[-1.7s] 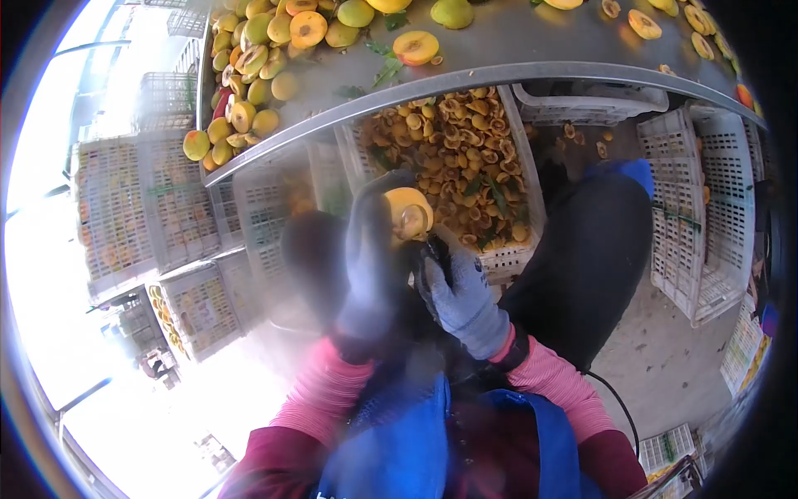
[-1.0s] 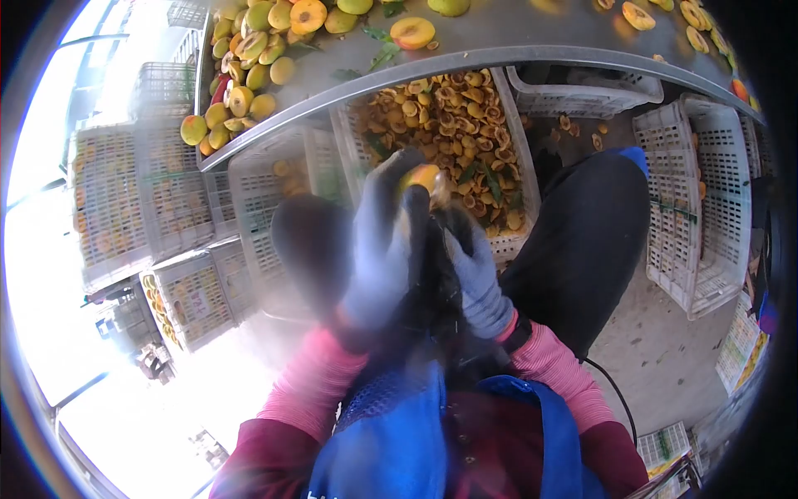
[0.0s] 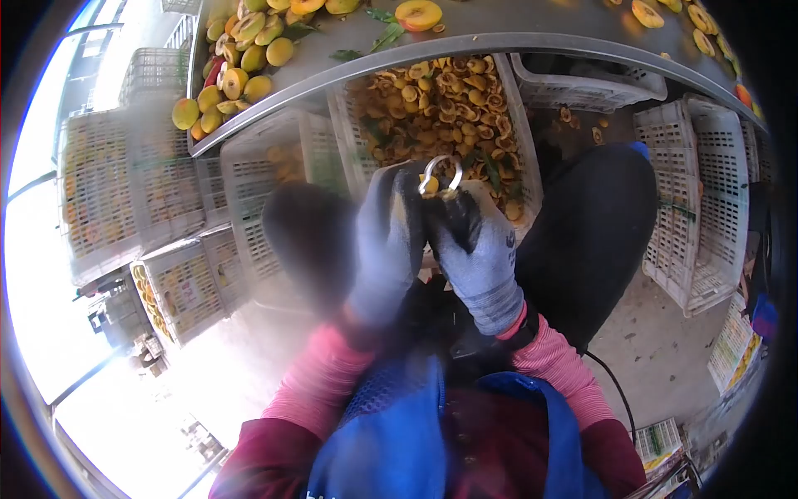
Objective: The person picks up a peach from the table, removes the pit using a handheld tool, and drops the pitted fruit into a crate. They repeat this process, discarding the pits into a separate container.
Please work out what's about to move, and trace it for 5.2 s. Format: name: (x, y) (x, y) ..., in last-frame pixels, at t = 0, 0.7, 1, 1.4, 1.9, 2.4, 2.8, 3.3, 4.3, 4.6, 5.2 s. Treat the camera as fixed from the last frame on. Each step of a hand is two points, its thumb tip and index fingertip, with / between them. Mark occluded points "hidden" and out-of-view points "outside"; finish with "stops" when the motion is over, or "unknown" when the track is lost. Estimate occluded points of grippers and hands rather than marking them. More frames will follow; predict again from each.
metal loop pitting tool: (443, 185) (423, 230) (427, 238) (425, 239) (422, 244) (424, 245) (424, 261) (421, 259) (410, 237) (425, 207) (436, 179)
yellow peach half: (428, 186) (417, 210) (425, 216) (428, 217) (418, 218) (418, 221) (415, 220) (422, 227) hidden hidden hidden
peach pit: hidden hidden hidden hidden hidden hidden hidden hidden (397, 215) (443, 195) hidden
left hand: (405, 180)/(418, 171) (399, 191)/(405, 175) (424, 209)/(423, 189) (416, 202)/(427, 193) (425, 216)/(431, 199) (423, 226)/(427, 203) (433, 222)/(435, 202) (425, 223)/(430, 210) (337, 225)/(338, 211) (370, 180)/(376, 152) (259, 78)/(272, 61)
right hand: (434, 217)/(447, 193) (424, 258)/(435, 226) (426, 264)/(429, 236) (435, 243)/(423, 281) (438, 242)/(428, 286) (437, 244)/(428, 284) (437, 248)/(433, 283) (433, 247)/(434, 286) (425, 223)/(408, 273) (439, 215)/(426, 234) (449, 190)/(428, 215)

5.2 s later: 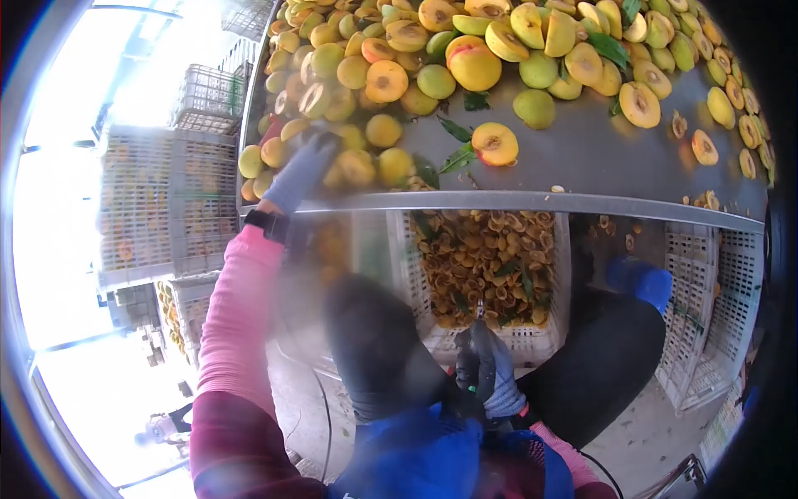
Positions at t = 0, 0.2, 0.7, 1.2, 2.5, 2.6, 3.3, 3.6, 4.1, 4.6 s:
metal loop pitting tool: (480, 313) (487, 317) (516, 318) (482, 366) (457, 378) (457, 384) (460, 388) (451, 350) (476, 333) (462, 334)
yellow peach half: hidden (357, 160) (481, 327) (457, 360) (462, 372) (463, 372) (292, 325) hidden hidden hidden
yellow peach half: (354, 168) (354, 168) (354, 168) (354, 168) (354, 168) (354, 168) (354, 168) (354, 168) (371, 156) (449, 301)
peach pit: hidden hidden hidden hidden hidden hidden (458, 374) (450, 343) (476, 327) hidden
left hand: (319, 157)/(334, 143) (354, 182)/(371, 163) (467, 323)/(465, 304) (447, 359)/(451, 328) (457, 365)/(461, 345) (456, 366)/(460, 347) (304, 321)/(292, 301) (373, 221)/(348, 185) (381, 175)/(369, 158) (443, 323)/(439, 299)
right hand: (489, 326)/(466, 342) (491, 328)/(471, 344) (489, 347)/(489, 322) (473, 392)/(481, 363) (454, 395)/(451, 376) (460, 393)/(449, 381) (472, 381)/(455, 415) (465, 355)/(446, 379) (474, 349)/(460, 366) (463, 359)/(463, 332)

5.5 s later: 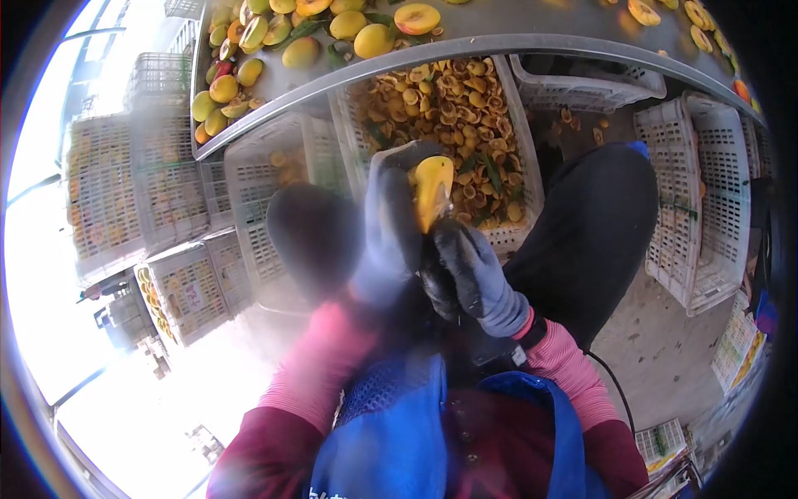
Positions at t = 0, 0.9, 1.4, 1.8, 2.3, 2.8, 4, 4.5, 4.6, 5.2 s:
metal loop pitting tool: (443, 212) (426, 223) (423, 243) (423, 239) (427, 234) (430, 247) (455, 203) (447, 183) (451, 176) (414, 201)
yellow peach half: (431, 191) (417, 201) (419, 206) (417, 214) (431, 217) (434, 208) (225, 218) hidden hidden hidden
yellow-green peach half: (301, 52) (301, 52) (301, 52) (301, 52) (301, 52) (301, 52) (301, 52) (304, 42) (302, 33) (401, 176)
left hand: (418, 177)/(426, 148) (425, 195)/(433, 174) (429, 207)/(434, 183) (421, 215)/(430, 191) (412, 199)/(430, 194) (432, 198)/(439, 190) (228, 219)/(221, 210) (312, 49)/(299, 31) (303, 40)/(306, 33) (380, 154)/(399, 145)
right hand: (436, 245)/(431, 225) (436, 223)/(417, 266) (440, 233)/(447, 280) (435, 240)/(433, 284) (436, 237)/(442, 283) (446, 241)/(435, 282) (462, 211)/(449, 242) (453, 197)/(437, 216) (458, 192)/(441, 207) (420, 228)/(420, 195)

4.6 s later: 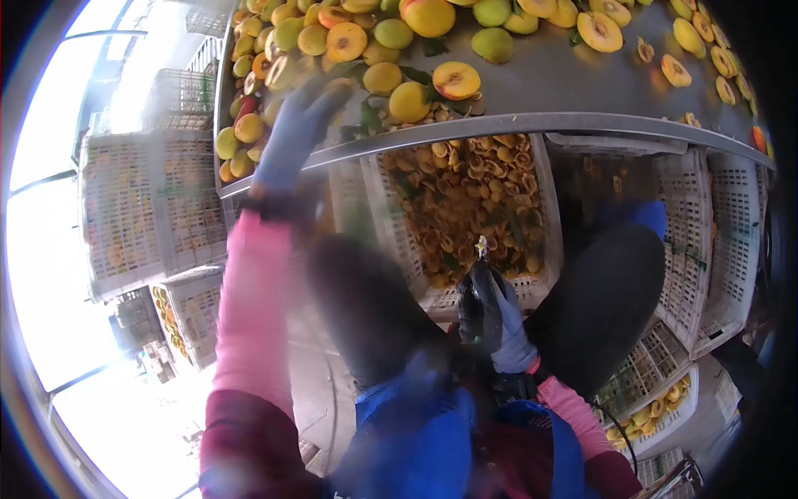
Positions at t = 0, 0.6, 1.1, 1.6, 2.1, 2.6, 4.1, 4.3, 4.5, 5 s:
metal loop pitting tool: (481, 252) (449, 287) (463, 300) (475, 329) (468, 311) (461, 273) (469, 318) (479, 336) (502, 297) (500, 258)
yellow-green peach half: (337, 91) (440, 269) (463, 283) (478, 295) (375, 270) hidden hidden hidden hidden hidden
yellow peach half: (409, 101) (409, 101) (409, 101) (409, 101) (409, 101) (410, 93) (478, 294) (482, 298) (436, 282) (286, 243)
peach pit: hidden (441, 281) (462, 292) (471, 306) (479, 292) hidden hidden hidden hidden hidden
peach pit: hidden hidden hidden hidden hidden hidden hidden (481, 317) (512, 281) hidden
left hand: (338, 100)/(340, 88) (424, 252)/(439, 236) (448, 277)/(448, 257) (465, 282)/(473, 277) (378, 275)/(342, 247) (420, 107)/(379, 91) (477, 292)/(488, 282) (480, 295)/(493, 274) (437, 271)/(452, 261) (293, 248)/(274, 238)
right hand: (487, 269)/(470, 280) (453, 314)/(454, 281) (461, 320)/(461, 295) (486, 317)/(483, 361) (478, 316)/(472, 354) (471, 283)/(454, 312) (474, 335)/(457, 341) (491, 321)/(485, 365) (511, 297)/(490, 333) (479, 284)/(479, 283)

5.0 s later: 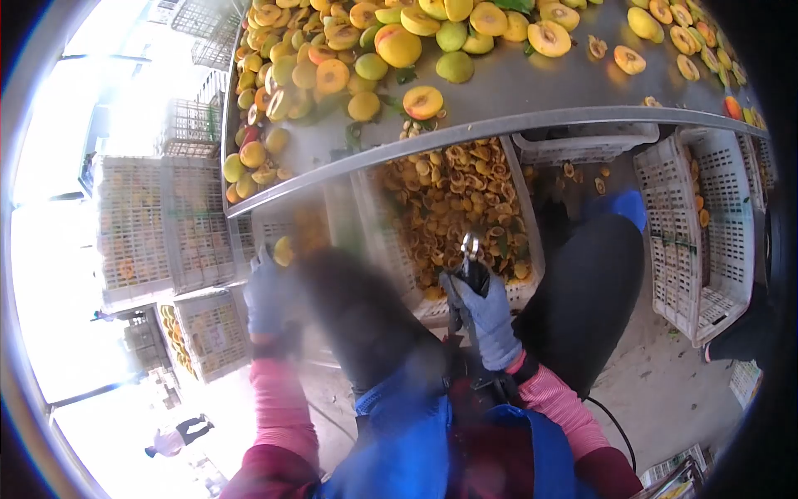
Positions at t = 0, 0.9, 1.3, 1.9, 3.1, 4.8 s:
metal loop pitting tool: (470, 252) (434, 257) (491, 232) (417, 288) (440, 295) (439, 264)
yellow peach half: (363, 106) (425, 229) (415, 249) (402, 276) (437, 273) hidden
left hand: (289, 253)/(274, 245) (409, 229)/(420, 200) (416, 248)/(418, 230) (410, 274)/(401, 240) (423, 269)/(427, 253) (278, 96)/(263, 85)
right hand: (452, 277)/(453, 277) (437, 288)/(438, 260) (471, 257)/(472, 243) (430, 309)/(437, 291) (438, 313)/(434, 290) (449, 274)/(429, 300)

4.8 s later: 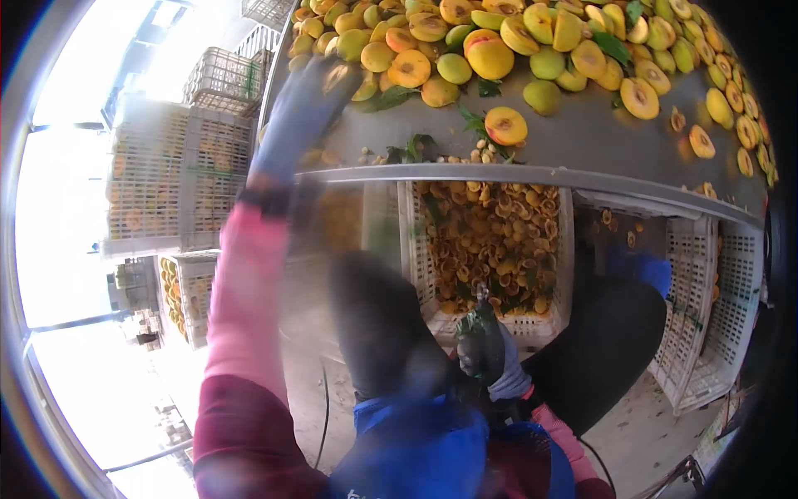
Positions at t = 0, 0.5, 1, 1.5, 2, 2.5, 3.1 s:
metal loop pitting tool: (483, 298) (492, 281) (498, 289) (500, 291) (510, 269) (514, 294) (475, 332)
large yellow peach half: hidden hidden (485, 87) (477, 88) (478, 250) (460, 307) (476, 326)
large red-yellow peach: (489, 55) (489, 55) (479, 114) (488, 122) stops
left hand: (355, 77)/(337, 58) (474, 27)/(475, 23) (443, 118)/(454, 91) (456, 101)/(447, 71) (481, 251)/(478, 217) (452, 303)/(457, 267) (460, 314)/(472, 295)
right hand: (491, 310)/(465, 331) (488, 298)/(487, 288) (482, 319)/(479, 310) (501, 313)/(489, 303) (505, 312)/(500, 288) (485, 323)/(498, 293) (472, 358)/(485, 335)

